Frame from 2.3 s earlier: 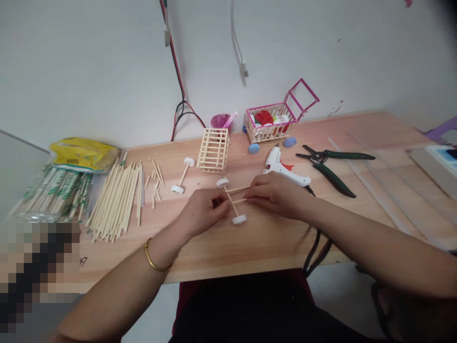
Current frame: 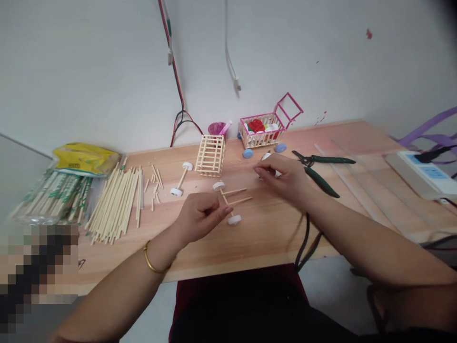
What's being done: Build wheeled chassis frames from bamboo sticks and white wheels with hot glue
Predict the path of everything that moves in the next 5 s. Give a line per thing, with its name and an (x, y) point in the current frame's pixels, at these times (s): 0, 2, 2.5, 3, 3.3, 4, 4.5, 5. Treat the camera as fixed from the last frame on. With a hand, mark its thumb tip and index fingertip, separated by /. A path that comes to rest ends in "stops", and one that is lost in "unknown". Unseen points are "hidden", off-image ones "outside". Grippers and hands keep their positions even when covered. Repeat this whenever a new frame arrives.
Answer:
right hand: (259, 170)/(256, 173) (256, 180)/(258, 182) (254, 181)/(256, 183) (249, 177)/(250, 180) (245, 186)/(244, 187) (242, 197)/(238, 199) (238, 201)/(236, 196) (246, 199)/(244, 198)

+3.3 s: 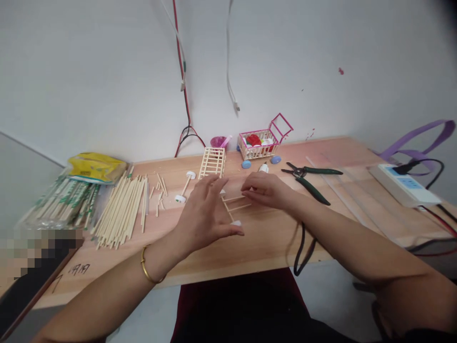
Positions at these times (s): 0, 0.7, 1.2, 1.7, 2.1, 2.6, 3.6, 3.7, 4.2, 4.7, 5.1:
left hand: (245, 234)/(233, 179) (236, 231)/(229, 190) (233, 226)/(227, 187) (222, 207)/(221, 189) (232, 221)/(221, 206) (233, 223)/(229, 214) (231, 225)/(224, 225) (231, 232)/(221, 225) (223, 203)/(213, 218) stops
right hand: (245, 193)/(244, 194) (242, 204)/(239, 205) (239, 208)/(236, 203) (246, 205)/(244, 205) (242, 221)/(243, 221) (254, 194)/(253, 196) (247, 203)/(243, 198) stops

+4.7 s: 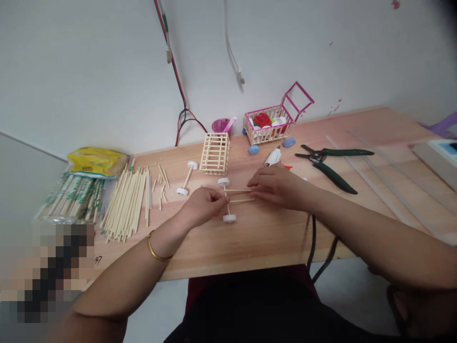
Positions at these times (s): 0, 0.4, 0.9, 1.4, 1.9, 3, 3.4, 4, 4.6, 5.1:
left hand: (231, 199)/(220, 213) (229, 196)/(220, 210) (222, 194)/(229, 187) (222, 195)/(228, 186) (223, 196)/(229, 189) (183, 165)/(183, 170) (154, 177)/(156, 181) (152, 178)/(154, 179) (159, 185)/(158, 195) (162, 191)/(161, 195)
right hand: (252, 193)/(250, 189) (253, 193)/(250, 188) (254, 190)/(251, 187) (255, 190)/(251, 187) (255, 189)/(252, 186) (258, 178)/(258, 181) stops

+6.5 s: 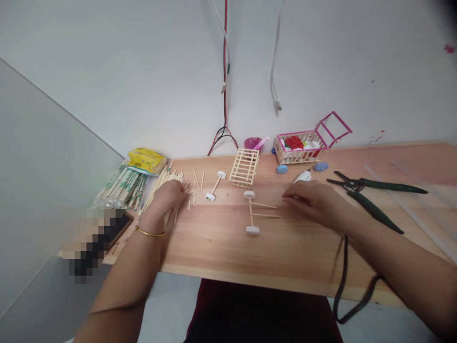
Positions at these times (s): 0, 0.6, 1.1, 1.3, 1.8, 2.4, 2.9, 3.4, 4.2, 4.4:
short bamboo stick pieces: hidden (252, 188) (286, 199) (288, 200) (286, 198) (287, 202) (287, 204) (291, 196) (287, 198) (288, 201)
left hand: (184, 197)/(180, 200) (258, 186)/(253, 189) (297, 207)/(291, 209) (294, 202)/(294, 208) (294, 206)/(292, 214) (293, 216)/(298, 197) (294, 216)/(297, 201) (290, 206)/(287, 209) stops
right hand: (287, 198)/(286, 201) (287, 199)/(281, 193) (291, 199)/(288, 200) (291, 196)/(293, 197) (288, 198)/(284, 197) (286, 202)/(288, 209) (288, 210)/(287, 211) (291, 200)/(292, 204) (292, 194)/(288, 201) (291, 196)/(290, 202)

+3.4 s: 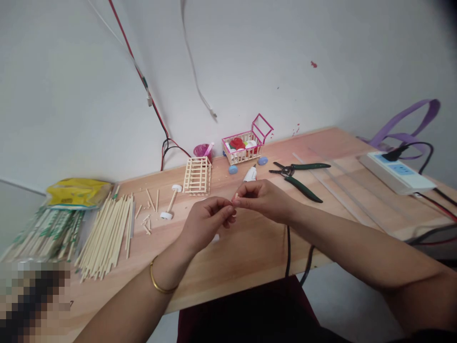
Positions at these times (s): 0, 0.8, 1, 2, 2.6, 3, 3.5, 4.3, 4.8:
left hand: (236, 209)/(235, 211) (237, 209)/(233, 214) (236, 209)/(236, 214) (236, 208)/(235, 212) (236, 208)/(236, 212) (237, 209)/(241, 212) (230, 205)/(233, 201) (237, 212)/(233, 209) (237, 209)/(238, 211)
right hand: (233, 204)/(238, 206) (233, 198)/(234, 203) (233, 200)/(236, 205) (232, 213)/(235, 206) (234, 207)/(235, 204) (233, 205)/(237, 208) (235, 192)/(241, 200) (234, 197)/(238, 204) (232, 210)/(234, 205)

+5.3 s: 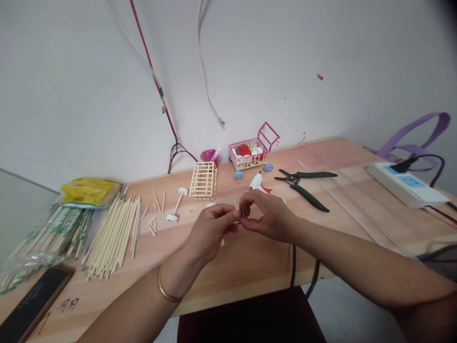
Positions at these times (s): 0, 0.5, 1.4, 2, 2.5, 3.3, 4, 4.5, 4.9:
green-handled cutters: (299, 181) (299, 181) (299, 181) (305, 186) (283, 187) (247, 207) (251, 213) (304, 186) (303, 190)
left hand: (243, 213)/(243, 214) (242, 211)/(245, 213) (241, 212)/(244, 216) (235, 207)/(235, 209) (235, 208)/(236, 211) (237, 212)/(241, 213) (240, 218)/(241, 225) (236, 209)/(237, 211) (234, 206)/(235, 207)
right hand: (240, 216)/(244, 212) (240, 220)/(243, 207) (244, 204)/(243, 194) (300, 197)/(301, 179) (284, 198)/(269, 176) (259, 216)/(236, 192) (258, 217)/(241, 201) (291, 189)/(299, 180) (238, 200)/(234, 195)

